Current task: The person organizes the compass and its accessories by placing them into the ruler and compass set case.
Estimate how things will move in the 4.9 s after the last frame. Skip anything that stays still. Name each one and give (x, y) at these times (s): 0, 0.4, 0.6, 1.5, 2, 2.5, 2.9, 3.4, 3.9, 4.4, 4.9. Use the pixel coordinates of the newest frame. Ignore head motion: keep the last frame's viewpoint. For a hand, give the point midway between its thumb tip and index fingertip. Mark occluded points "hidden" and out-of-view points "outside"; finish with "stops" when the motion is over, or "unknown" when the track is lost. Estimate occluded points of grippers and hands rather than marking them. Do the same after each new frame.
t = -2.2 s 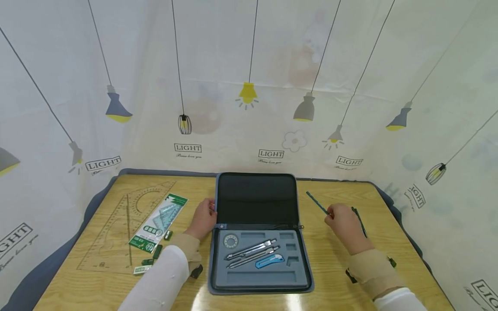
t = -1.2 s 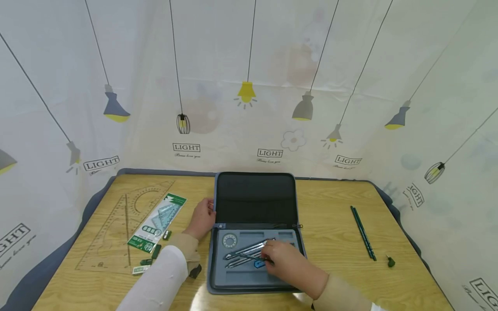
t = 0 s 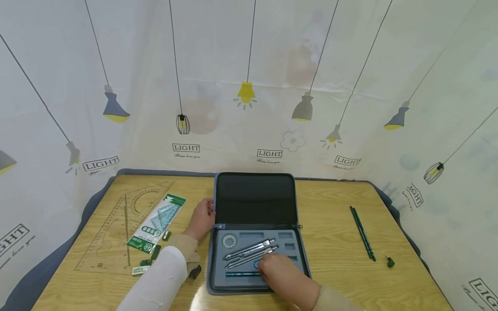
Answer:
dark green pencil: (365, 234) (365, 234) (365, 234) (365, 234) (365, 234) (365, 234) (365, 232) (363, 232) (362, 231) (362, 230) (345, 216)
right hand: (263, 267) (262, 268) (262, 268) (332, 217) (362, 229) (361, 231) (358, 231) (358, 226) (358, 227) (358, 229) (341, 217)

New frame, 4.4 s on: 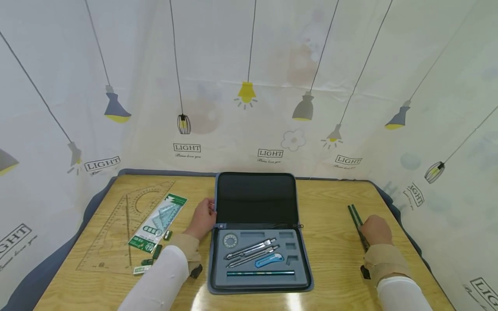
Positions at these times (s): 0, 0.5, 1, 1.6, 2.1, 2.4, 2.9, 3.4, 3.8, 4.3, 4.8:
dark green pencil: (363, 229) (346, 216) (324, 215) (293, 225) (271, 243) (260, 262) (258, 275) stops
right hand: (359, 228) (342, 217) (320, 214) (292, 224) (271, 241) (264, 260) (261, 271) (261, 271) (261, 270) (266, 260) (312, 221)

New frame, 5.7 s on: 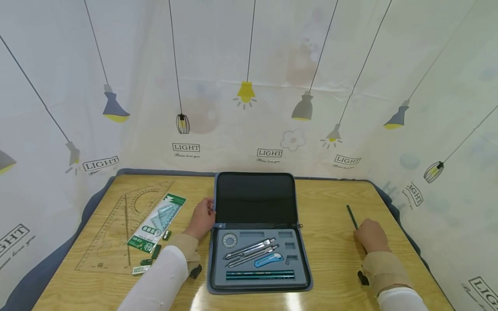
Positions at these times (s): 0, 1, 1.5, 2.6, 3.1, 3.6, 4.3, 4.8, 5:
dark green pencil: (358, 230) (351, 221) (337, 213) (296, 214) (281, 226) (264, 245) (259, 275) (260, 280) (259, 280)
right hand: (354, 232) (347, 224) (334, 214) (298, 215) (282, 225) (266, 243) (264, 271) stops

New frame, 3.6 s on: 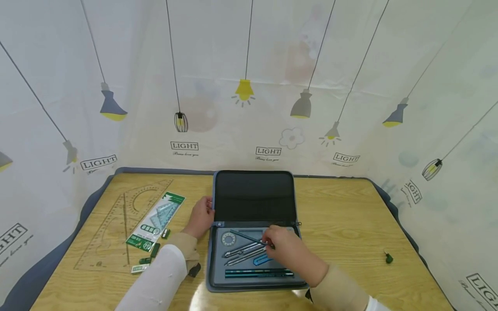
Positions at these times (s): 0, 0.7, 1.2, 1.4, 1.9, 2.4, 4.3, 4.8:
dark green pencil: (263, 243) (258, 273) (258, 278) stops
small green compass pen adapter: (388, 258) (388, 258) (388, 258) (388, 258) (388, 258) (388, 258) hidden (378, 253)
right hand: (265, 241) (263, 269) stops

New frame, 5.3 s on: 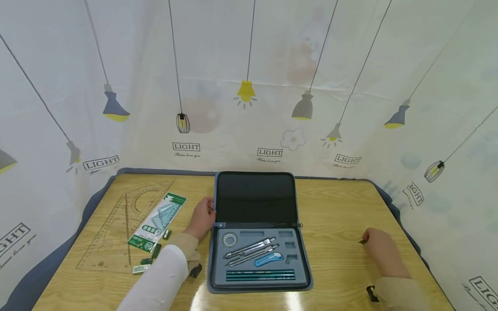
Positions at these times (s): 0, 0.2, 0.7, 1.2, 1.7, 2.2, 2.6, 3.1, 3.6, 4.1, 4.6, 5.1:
small green compass pen adapter: (363, 241) (344, 236) (308, 236) (291, 253) stops
left hand: (217, 203) (217, 203) (217, 204) (217, 203) (217, 203) (217, 203) (216, 203) (217, 203) (217, 203) (216, 202) (178, 218) (174, 228)
right hand: (357, 236) (340, 233) (304, 233) (289, 248) (288, 251) (289, 253) (289, 253) (295, 230) (300, 205) (296, 207) stops

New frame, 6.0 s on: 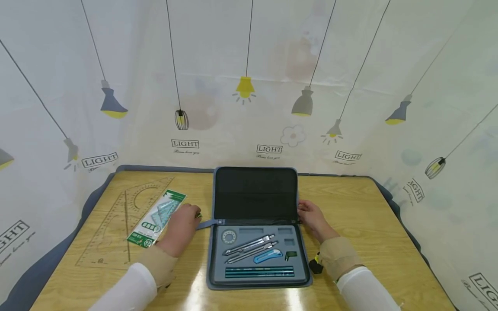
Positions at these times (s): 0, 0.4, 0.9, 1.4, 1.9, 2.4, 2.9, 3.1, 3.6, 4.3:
small green pencil sharpener: (198, 215) (221, 218) (259, 232) (284, 237) (291, 241) stops
left hand: (204, 213) (224, 216) (261, 229) (283, 234) (287, 235) (287, 237) (288, 237) (285, 237) (226, 221) (161, 244)

